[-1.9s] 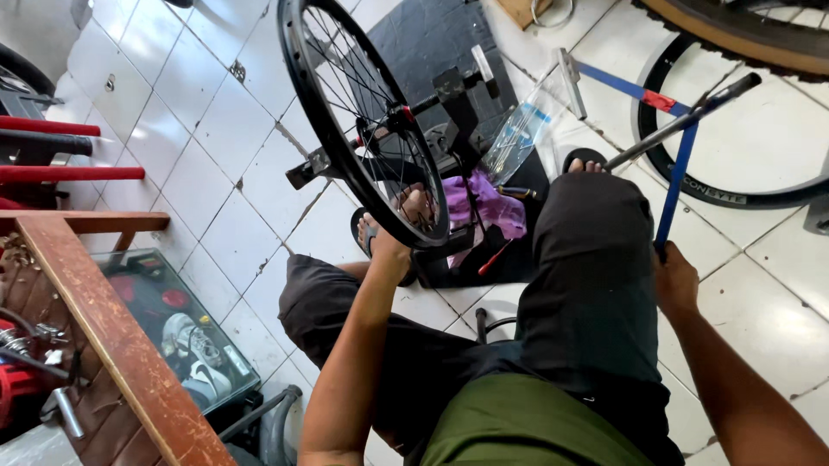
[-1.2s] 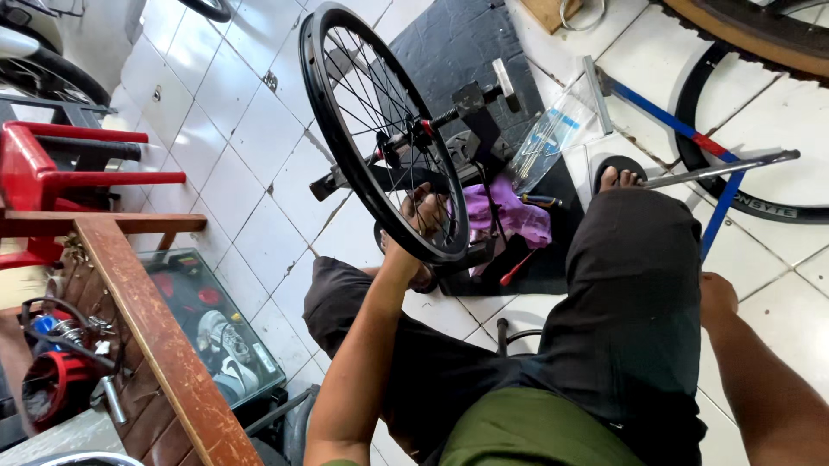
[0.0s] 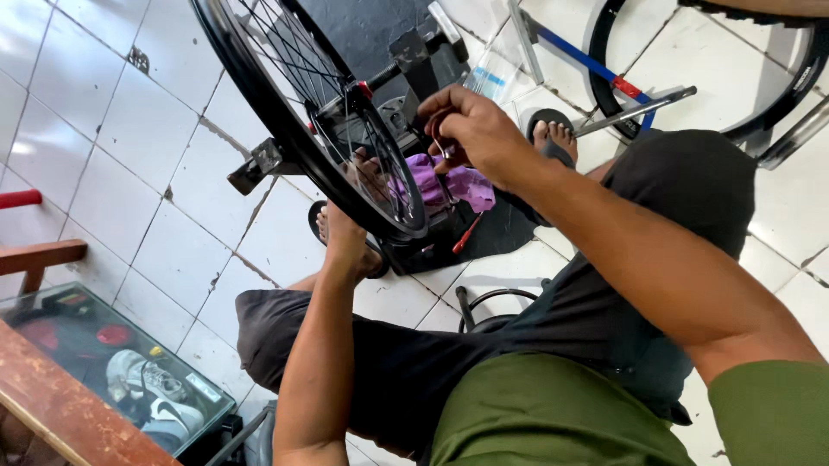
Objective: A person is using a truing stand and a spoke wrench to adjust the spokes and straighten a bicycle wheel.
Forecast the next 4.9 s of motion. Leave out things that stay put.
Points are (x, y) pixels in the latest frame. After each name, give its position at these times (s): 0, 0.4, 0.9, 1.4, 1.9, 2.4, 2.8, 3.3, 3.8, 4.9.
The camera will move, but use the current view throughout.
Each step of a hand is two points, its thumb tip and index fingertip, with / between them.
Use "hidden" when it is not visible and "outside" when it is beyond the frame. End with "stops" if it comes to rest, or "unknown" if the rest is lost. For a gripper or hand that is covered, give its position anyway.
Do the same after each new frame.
black spoked bicycle wheel: (324, 109) (324, 117) (321, 112) (326, 108) (359, 110) (356, 114) (373, 80) (347, 95) (333, 101) (337, 99)
small red spoke wrench: (440, 137) (425, 138) (413, 156) (393, 182) hidden hidden hidden hidden (406, 193) (410, 187)
left hand: (338, 228)/(321, 201) (340, 197)/(340, 179) (355, 160)/(372, 164) (373, 171)/(388, 170) (381, 191)/(383, 173) (391, 194)/(410, 164) (411, 179)/(425, 178) (414, 187)/(404, 185) (415, 195)/(412, 190) (410, 182)/(407, 181)
right hand: (437, 119)/(421, 109) (425, 134)/(408, 130) (418, 160)/(412, 149) (400, 185)/(394, 175) (411, 212)/(401, 200) (443, 184)/(426, 165) (431, 174)/(428, 175) (413, 173)/(416, 180) (408, 185)/(410, 186) (417, 176)/(415, 180)

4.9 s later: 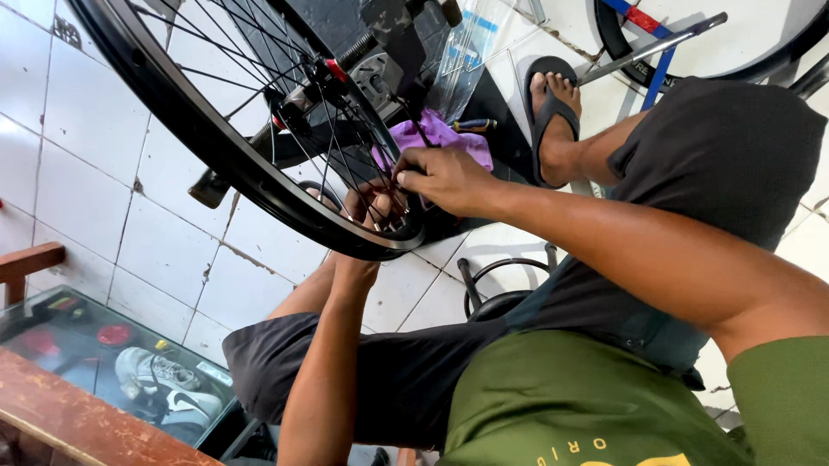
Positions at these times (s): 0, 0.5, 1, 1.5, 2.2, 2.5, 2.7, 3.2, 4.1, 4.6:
black spoked bicycle wheel: (291, 97) (292, 95) (291, 94) (320, 90) (353, 44) (351, 43) (343, 54) (330, 74) (309, 88) (338, 69)
small red spoke wrench: (392, 190) (391, 191) (395, 194) (398, 191) (402, 188) (419, 161) (416, 170) (413, 176) (400, 189) (402, 185)
left hand: (392, 189)/(388, 184) (392, 184)/(376, 185) (388, 190)/(366, 188) (387, 188)/(369, 179) (382, 155)/(377, 149) (381, 153)/(381, 152) (383, 160)/(375, 158) (372, 172)/(377, 164) (393, 193)/(391, 195) (380, 173)/(392, 186)
right hand: (399, 179)/(396, 180) (399, 176)/(399, 178) (403, 185)/(399, 183) (405, 190)/(396, 178) (404, 194)/(410, 177) (421, 165)/(421, 158) (414, 174)/(417, 161) (405, 183)/(410, 167) (387, 190)/(390, 167) (392, 183)/(391, 176)

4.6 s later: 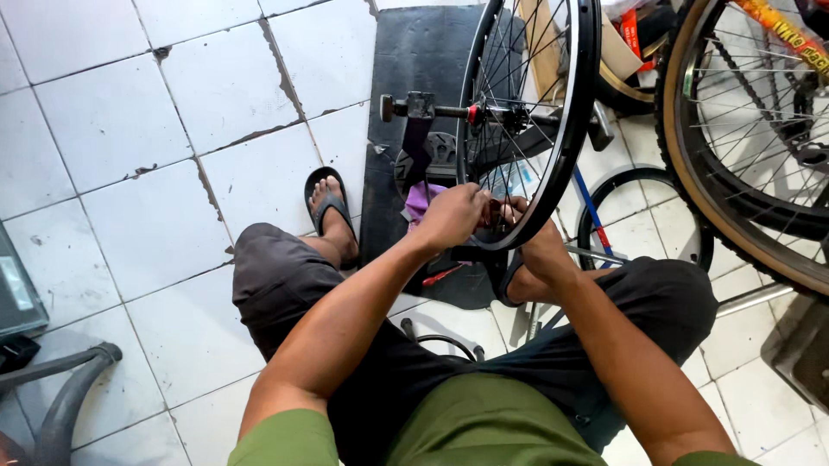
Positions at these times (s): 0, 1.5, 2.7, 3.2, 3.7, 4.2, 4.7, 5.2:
left hand: (492, 194)/(479, 210) (490, 192)/(486, 187) (500, 195)/(495, 204) (493, 204)/(503, 198) (501, 205)/(486, 215) (494, 186)/(474, 172) (496, 181)/(485, 177) (500, 182)/(487, 180)
right hand: (501, 205)/(491, 202) (496, 204)/(497, 212) (491, 219)/(495, 223) (494, 207)/(493, 215) (492, 218)/(498, 215) (495, 215)/(499, 213) (502, 204)/(507, 205) (488, 212)/(493, 211)

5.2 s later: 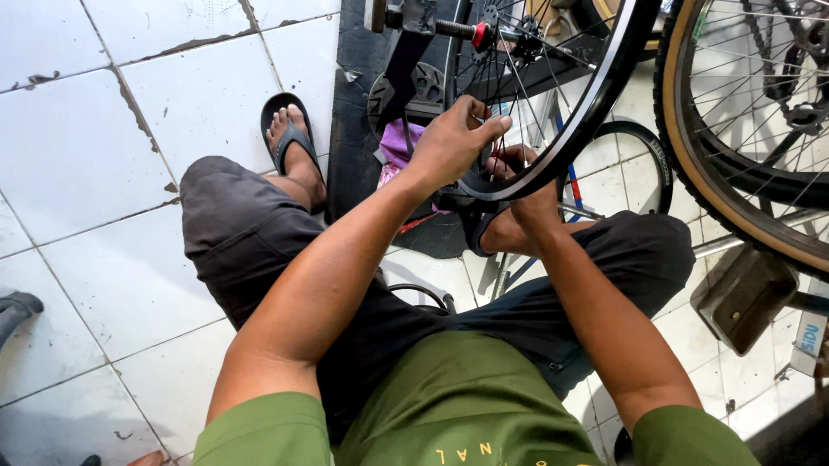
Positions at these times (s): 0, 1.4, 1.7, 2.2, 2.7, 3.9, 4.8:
black spoked bicycle wheel: (544, 48) (523, 51) (526, 47) (545, 44) (546, 44) (540, 33) (540, 45)
small red spoke wrench: (499, 153) (483, 156) (486, 167) (501, 158) (490, 163) hidden (483, 152)
left hand: (508, 124)/(488, 121) (485, 140)/(465, 159) (490, 153)/(487, 163) (505, 150)/(497, 145) (500, 121)/(477, 113) (500, 109)/(481, 110) (489, 163)/(492, 138)
right hand: (485, 158)/(490, 158) (481, 157)/(484, 146) (476, 156)/(481, 146) (504, 148)/(494, 146) (488, 164)/(491, 160) (479, 153)/(480, 152) (483, 154)/(483, 136)

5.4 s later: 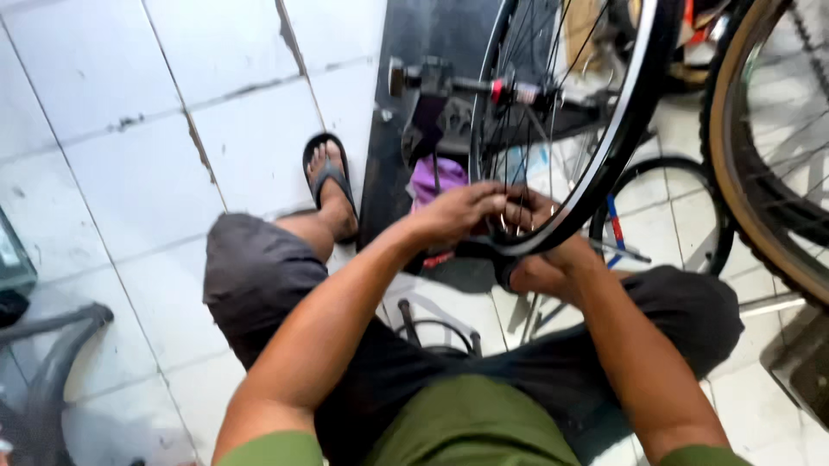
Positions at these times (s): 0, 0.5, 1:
black spoked bicycle wheel: (565, 98) (549, 100) (537, 101)
left hand: (508, 204)/(519, 196) (514, 197)/(499, 205) (487, 196)/(485, 205)
right hand: (497, 208)/(498, 196) (516, 203)/(513, 194) (510, 194)/(506, 183)

